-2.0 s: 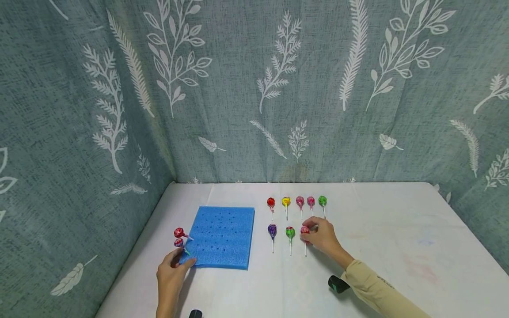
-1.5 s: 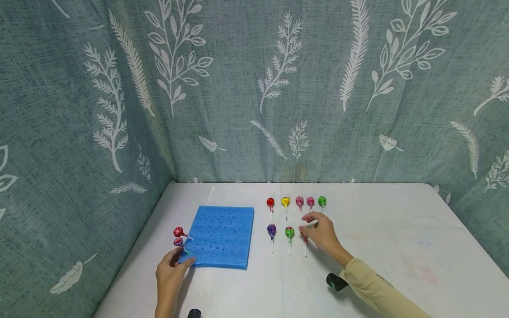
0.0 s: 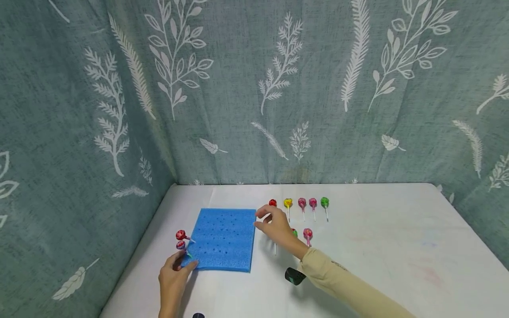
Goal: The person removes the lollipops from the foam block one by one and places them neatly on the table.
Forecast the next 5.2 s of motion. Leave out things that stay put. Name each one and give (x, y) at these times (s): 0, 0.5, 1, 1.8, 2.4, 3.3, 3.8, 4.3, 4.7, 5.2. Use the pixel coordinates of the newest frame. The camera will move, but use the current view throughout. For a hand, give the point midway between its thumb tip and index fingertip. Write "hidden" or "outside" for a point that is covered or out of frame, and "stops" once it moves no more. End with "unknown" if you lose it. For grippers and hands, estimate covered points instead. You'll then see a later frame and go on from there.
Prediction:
red lollipop with white stick: (181, 235) (181, 235) (181, 235) (181, 235) (180, 236) (188, 233) (188, 227) (198, 219) (212, 218) (224, 223)
right hand: (248, 219) (231, 219) (214, 224) (186, 230) (174, 237) (178, 234) (179, 227) (188, 220) (201, 219) (213, 222)

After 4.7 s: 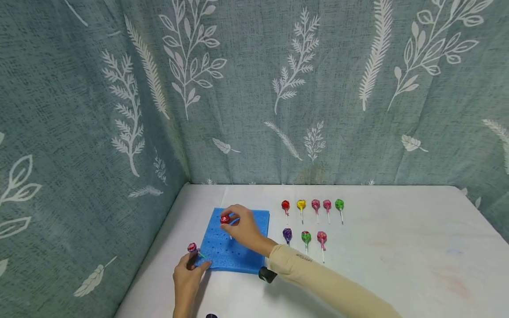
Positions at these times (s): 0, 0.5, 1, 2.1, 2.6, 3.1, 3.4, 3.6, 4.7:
red lollipop with white stick: (225, 219) (237, 224) (247, 224) (278, 219) (289, 218) (297, 217) (302, 218) (305, 218) (321, 223)
right hand: (214, 220) (226, 224) (237, 224) (268, 218) (278, 217) (286, 217) (290, 217) (293, 217) (310, 220)

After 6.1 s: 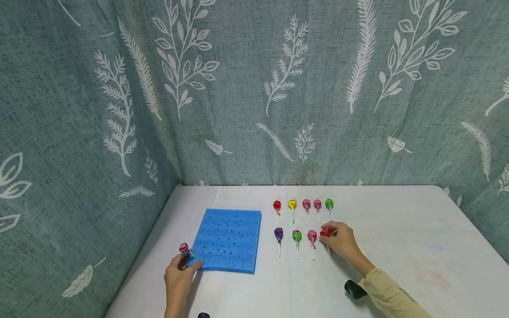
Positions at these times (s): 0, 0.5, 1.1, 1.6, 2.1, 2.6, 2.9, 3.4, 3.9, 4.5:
right hand: (313, 231) (313, 232) (311, 226) (303, 221) (278, 220) (257, 223) (244, 225) (226, 230) (210, 235) (188, 242)

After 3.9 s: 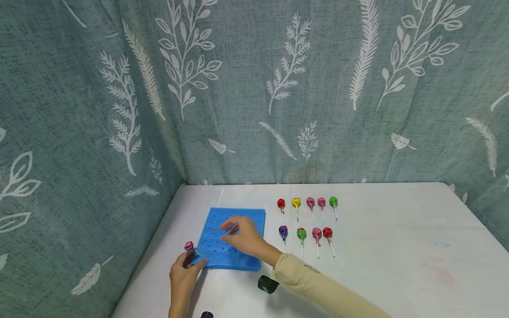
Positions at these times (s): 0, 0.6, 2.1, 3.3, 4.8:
magenta lollipop with green stick: (189, 246) (189, 246) (193, 248) (211, 230) (242, 221)
right hand: (214, 233) (192, 241) (185, 247) (199, 230) (232, 220)

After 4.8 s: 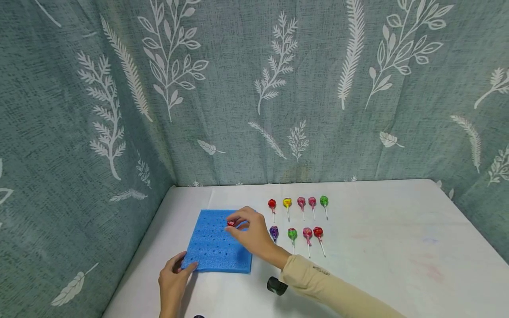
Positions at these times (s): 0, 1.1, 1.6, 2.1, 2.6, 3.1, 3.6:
magenta lollipop with green stick: (231, 223) (267, 220) (280, 221) (293, 221) (306, 223) (318, 224) (329, 226)
right hand: (220, 223) (257, 219) (270, 219) (283, 221) (297, 222) (308, 222) (318, 225)

